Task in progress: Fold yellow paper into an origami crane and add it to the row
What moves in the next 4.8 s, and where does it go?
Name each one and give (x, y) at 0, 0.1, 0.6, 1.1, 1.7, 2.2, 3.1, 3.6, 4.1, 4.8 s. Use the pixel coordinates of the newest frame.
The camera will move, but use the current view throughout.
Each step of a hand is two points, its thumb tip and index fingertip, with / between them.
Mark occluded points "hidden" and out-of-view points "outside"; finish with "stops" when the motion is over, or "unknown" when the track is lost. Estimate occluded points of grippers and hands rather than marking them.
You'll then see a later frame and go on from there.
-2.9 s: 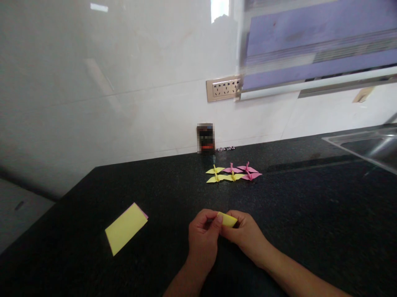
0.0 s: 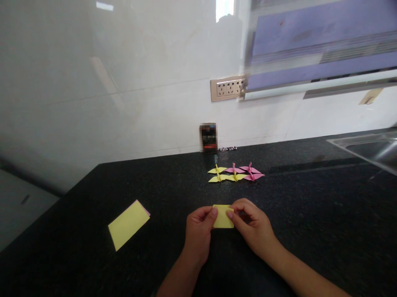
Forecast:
small folded yellow paper: (223, 216) (224, 217) (219, 221) (217, 222) (215, 225) (218, 223) (218, 226) (222, 227) (220, 221) (221, 216)
left hand: (216, 211)/(221, 209) (216, 212)/(221, 209) (212, 210)/(218, 209) (211, 210)/(218, 213) (214, 212)/(216, 214) (215, 211)/(217, 214) (216, 212)/(217, 222) (220, 216)/(219, 221) (216, 212)/(216, 217) (220, 214)/(225, 217)
right hand: (231, 214)/(230, 215) (232, 215)/(228, 213) (230, 224)/(219, 220) (227, 226)/(216, 222) (224, 229)/(214, 226) (220, 224)/(227, 233) (221, 227)/(229, 234) (221, 225)/(228, 232) (224, 218)/(226, 228) (231, 208)/(228, 208)

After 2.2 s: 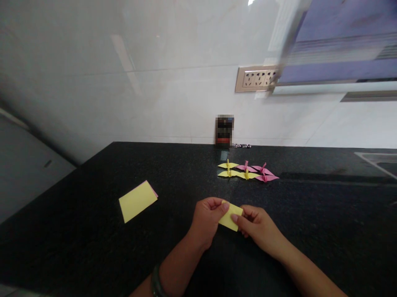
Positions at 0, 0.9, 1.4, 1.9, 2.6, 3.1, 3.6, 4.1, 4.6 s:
small folded yellow paper: (231, 216) (231, 218) (235, 220) (234, 214) (234, 209) (231, 205) (230, 203) (235, 206) (237, 208)
left hand: (230, 204)/(230, 206) (230, 204)/(230, 214) (235, 210)/(232, 214) (230, 204)/(229, 210) (234, 207)/(237, 212) (229, 203)/(232, 206) (229, 201)/(234, 207) (234, 208)/(238, 211) (236, 207)/(242, 212)
right hand: (233, 217)/(239, 227) (234, 220)/(242, 228) (235, 218)/(241, 226) (239, 212)/(239, 222) (247, 203)/(242, 203) (242, 212)/(243, 212) (243, 215)/(234, 212) (242, 212)/(238, 213) (243, 206)/(241, 210)

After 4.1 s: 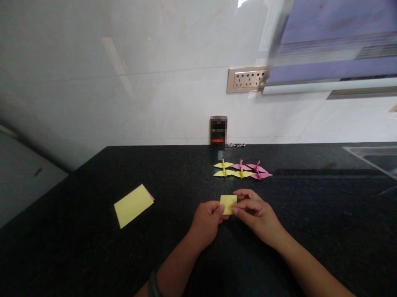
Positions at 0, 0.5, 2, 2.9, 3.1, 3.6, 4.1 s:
small folded yellow paper: (228, 205) (230, 207) (229, 213) (230, 216) (231, 218) (236, 204) (235, 204)
right hand: (235, 210)/(231, 211) (236, 205)/(235, 209) (227, 218)/(229, 219) (225, 221)/(228, 230) (227, 221)/(230, 230) (236, 204)/(232, 209) (235, 204)/(231, 208)

